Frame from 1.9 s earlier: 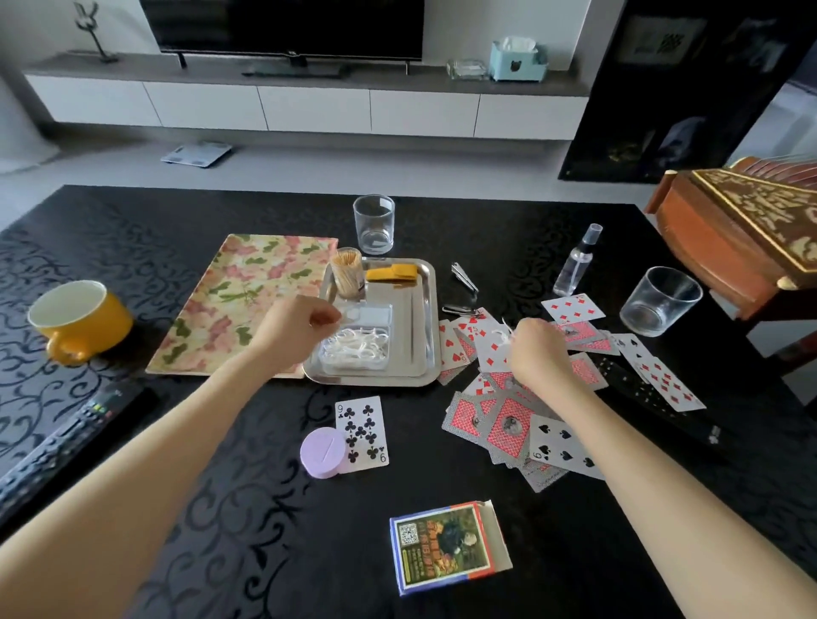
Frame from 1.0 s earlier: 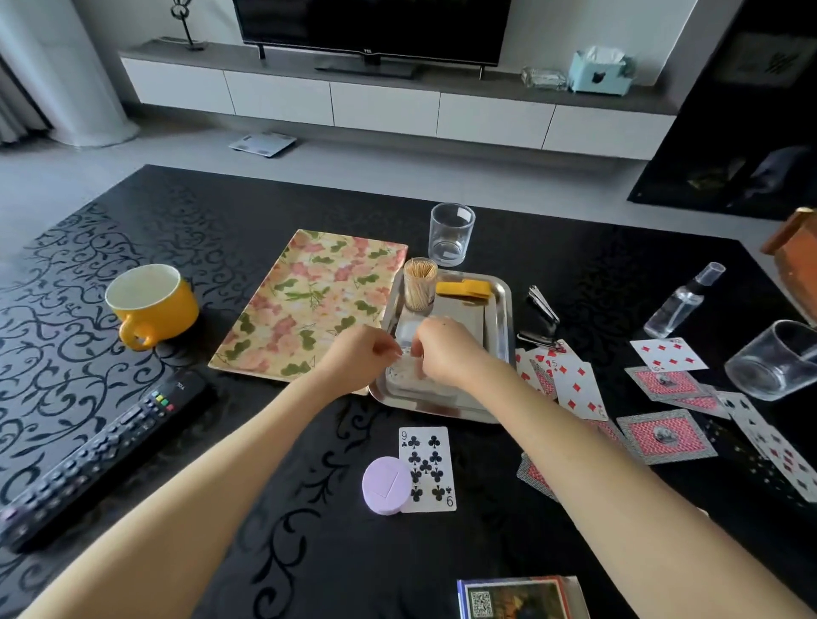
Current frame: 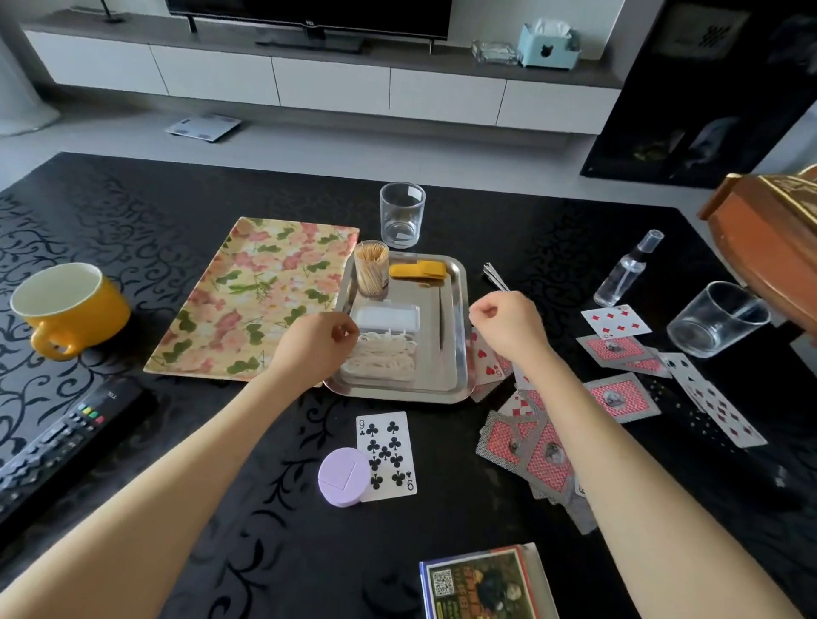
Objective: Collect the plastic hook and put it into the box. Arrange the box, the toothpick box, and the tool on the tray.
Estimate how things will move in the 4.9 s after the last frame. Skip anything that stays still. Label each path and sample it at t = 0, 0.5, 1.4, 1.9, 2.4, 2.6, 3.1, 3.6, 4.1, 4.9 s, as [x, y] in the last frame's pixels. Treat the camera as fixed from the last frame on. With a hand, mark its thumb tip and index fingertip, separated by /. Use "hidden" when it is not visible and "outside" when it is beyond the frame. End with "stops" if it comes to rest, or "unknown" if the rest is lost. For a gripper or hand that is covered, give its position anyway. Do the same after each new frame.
plastic floss pick box with blue label: [382, 352] [382, 352] [390, 346] [385, 350] [384, 349] [383, 349] [410, 323] [395, 310] [386, 299] [376, 268]
clear toothpick jar: [371, 269] [371, 269] [371, 269] [371, 269] [371, 269] [371, 269] [371, 269] [375, 262] [372, 247] [342, 257]
left hand: [350, 332]/[355, 333] [361, 322]/[372, 316] [373, 320]/[375, 300] [362, 366]/[369, 352] [337, 391]/[354, 371] [348, 375]/[365, 350] [359, 299]/[358, 294] [390, 255]/[369, 228] [386, 235]/[364, 212] [360, 245]/[333, 218]
right hand: [476, 310]/[469, 313] [476, 321]/[481, 344] [429, 311]/[424, 302] [423, 372]/[406, 343] [421, 393]/[422, 366] [413, 387]/[416, 362] [422, 337]/[417, 307] [406, 320]/[401, 292] [397, 314]/[396, 288] [375, 288]/[389, 263]

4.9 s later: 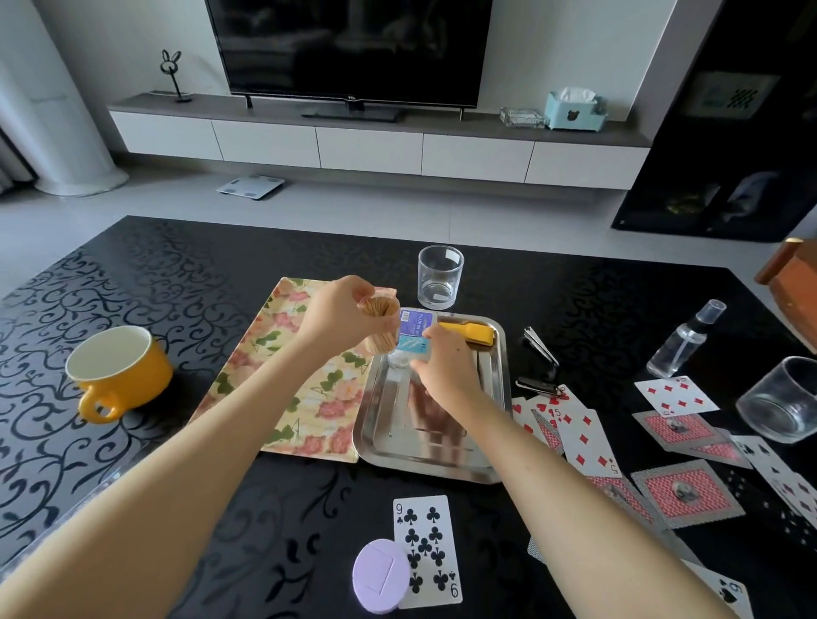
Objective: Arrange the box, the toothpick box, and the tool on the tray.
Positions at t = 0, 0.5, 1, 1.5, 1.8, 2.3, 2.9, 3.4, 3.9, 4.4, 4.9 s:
clear toothpick jar: [380, 324] [404, 388] [401, 391] [420, 410] [417, 420] [413, 422] [408, 390] [397, 377] stops
round purple lid: [380, 576] [380, 576] [377, 564] [462, 409] [451, 415] [442, 410] [417, 362] [394, 343] [405, 355] stops
silver nail clipper: [541, 348] [541, 348] [541, 348] [541, 348] [541, 348] [541, 348] [541, 348] [541, 348] [534, 339] [559, 343] [560, 341]
small dark metal nail clipper: [536, 385] [536, 385] [536, 385] [536, 385] [536, 385] [536, 385] [536, 385] [536, 385] [536, 385] [537, 388] [523, 350]
left hand: [399, 313]/[372, 285] [424, 384]/[397, 344] [420, 409]/[382, 355] [434, 439]/[426, 389] [443, 457]/[441, 394] [447, 453]/[440, 419] [437, 403]/[413, 367] [358, 414]/[353, 420] [370, 397]/[353, 399] [528, 363]/[532, 360] [523, 348]/[518, 340]
right hand: [412, 354]/[426, 328] [449, 402]/[447, 385] [366, 595]/[353, 514] [453, 424]/[458, 370] [447, 433]/[427, 375] [426, 429]/[422, 385] [406, 355]/[423, 365] [375, 349]/[395, 332] [539, 334]/[552, 343] [571, 358]/[580, 384] [570, 358]/[569, 353]

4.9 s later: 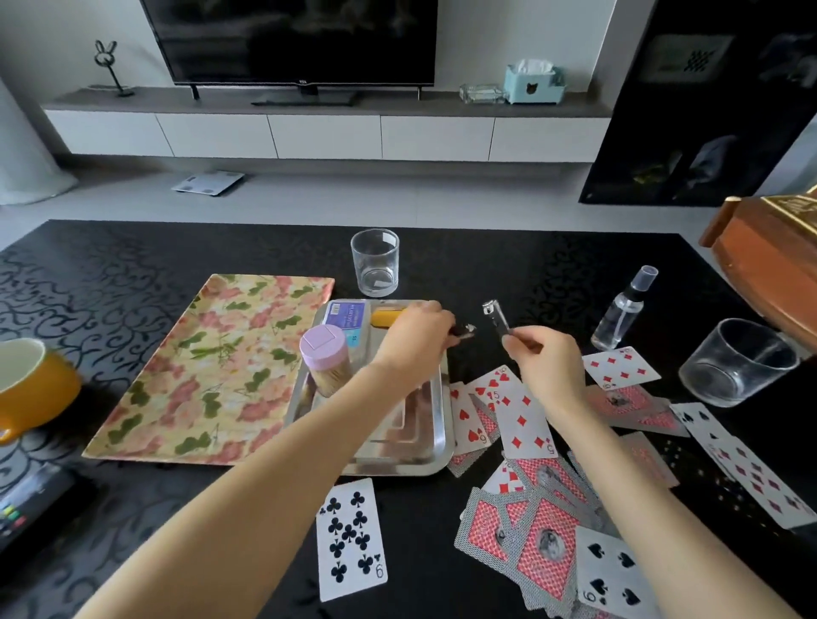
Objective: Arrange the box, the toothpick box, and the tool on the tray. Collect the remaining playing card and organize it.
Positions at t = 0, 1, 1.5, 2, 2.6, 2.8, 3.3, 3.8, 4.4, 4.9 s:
silver nail clipper: [497, 319] hidden hidden [408, 337] stops
small dark metal nail clipper: [462, 332] [416, 344] [419, 345] [408, 349] stops
clear spray bottle: [622, 310] [622, 310] [622, 310] [616, 295] [380, 329] [372, 326] [375, 334] stops
stack of red-backed playing cards: [546, 536] [546, 536] [546, 536] [546, 536] [546, 536] [546, 536] [546, 536] [546, 536] [563, 545] [547, 539]
left hand: [455, 330]/[453, 322] [391, 339]/[398, 335] [397, 329]/[403, 325] [371, 268]/[378, 280] [267, 267]/[300, 260] [262, 272]/[299, 266] [275, 328]/[312, 324] outside [553, 596]/[515, 509] [511, 573]/[521, 534]
right hand: [505, 337]/[506, 331] [470, 332]/[461, 318] [546, 329]/[558, 316] [601, 293]/[618, 300] [367, 327]/[383, 304] [361, 333]/[375, 300] [434, 388]/[432, 363] outside/[514, 614] [567, 588]/[624, 532] [551, 551]/[588, 528]

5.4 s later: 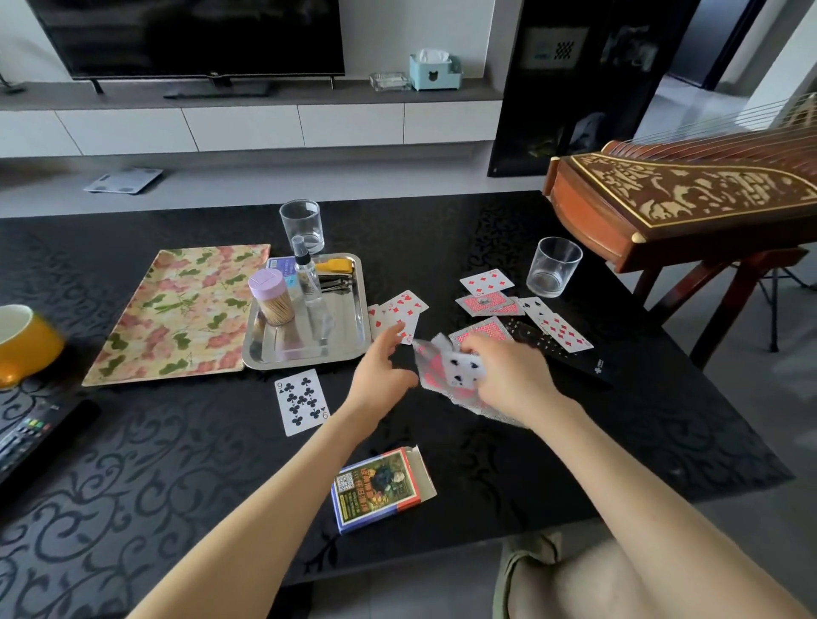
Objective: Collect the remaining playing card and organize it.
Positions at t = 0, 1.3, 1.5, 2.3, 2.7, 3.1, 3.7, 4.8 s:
stack of red-backed playing cards: [453, 374] [476, 404] [474, 408] [467, 385] [460, 365] [449, 373] [448, 376] [444, 382]
left hand: [409, 379]/[405, 323] [459, 378]/[475, 377] [464, 401]/[466, 384] [452, 399]/[453, 372] [454, 342]/[438, 340] [415, 336]/[421, 346] [444, 336]/[449, 357] [428, 334]/[445, 355]
right hand: [485, 371]/[469, 353] [478, 378]/[487, 377] [484, 366]/[487, 363] [471, 399]/[487, 353] [464, 377]/[479, 340] [472, 341]/[462, 351] [470, 343]/[454, 352] [458, 343]/[450, 361]

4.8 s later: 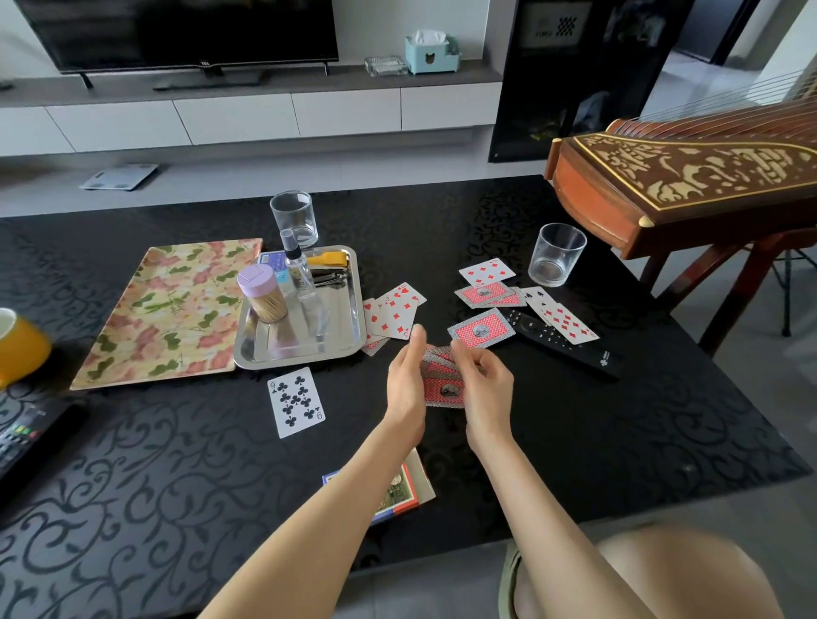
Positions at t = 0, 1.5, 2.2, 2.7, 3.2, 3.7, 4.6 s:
stack of red-backed playing cards: [442, 379] [445, 377] [403, 348] [353, 356] [340, 359] [351, 375] [374, 356]
bunch of heart and diamond cards: [392, 314] [392, 314] [392, 314] [389, 308] [399, 389] [424, 410] [430, 376]
left hand: [424, 330]/[443, 351] [437, 351]/[452, 359] [419, 326]/[391, 320] [368, 335]/[342, 322] [354, 338]/[336, 334] [364, 352]/[349, 348] [384, 347]/[380, 324]
right hand: [455, 338]/[448, 357] [453, 381]/[446, 372] [414, 367]/[423, 332] [382, 344]/[390, 307] [416, 412]/[409, 391] [408, 415]/[427, 372] [448, 348]/[414, 328]

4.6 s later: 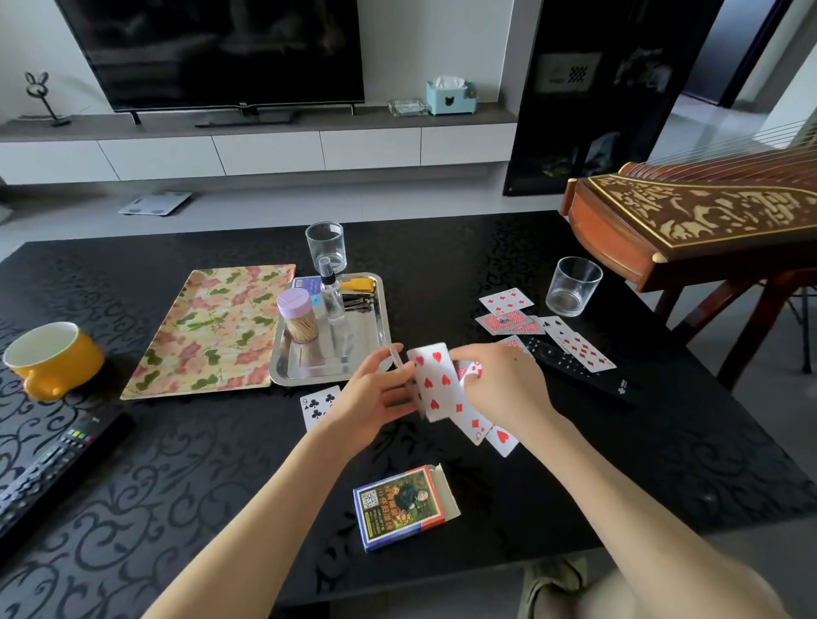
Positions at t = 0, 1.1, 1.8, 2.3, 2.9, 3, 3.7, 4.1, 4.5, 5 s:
stack of red-backed playing cards: [403, 376] [413, 403] [433, 407] [415, 384] [398, 374] [414, 380] [448, 400] [467, 403] [431, 388] [467, 367]
bunch of heart and diamond cards: [460, 396] [492, 402] [485, 412] [487, 427] [514, 410] [497, 404] [485, 407] hidden hidden hidden
red-backed face card: [513, 345] [513, 345] [513, 345] [513, 345] [513, 345] [513, 345] [500, 352] [494, 355] [476, 352] [466, 364]
pair of spade and diamond cards: [577, 345] [577, 345] [577, 345] [577, 345] [577, 345] [577, 345] [577, 345] [577, 345] [577, 345] [559, 330]
left hand: [413, 368]/[408, 347] [406, 373]/[429, 370] [425, 346]/[452, 365] [414, 352]/[426, 343] [398, 346]/[408, 345] [406, 337]/[431, 347] [435, 343]/[471, 360] [472, 368]/[484, 366] [443, 355]/[443, 359] [470, 346]/[476, 329]
right hand: [475, 370]/[443, 351] [499, 388]/[474, 377] [450, 382]/[487, 395] [451, 369]/[482, 411] [481, 342]/[485, 388] [474, 338]/[503, 387] [503, 320]/[472, 345] [505, 351]/[496, 344] [499, 360]/[494, 354] [570, 320]/[594, 327]

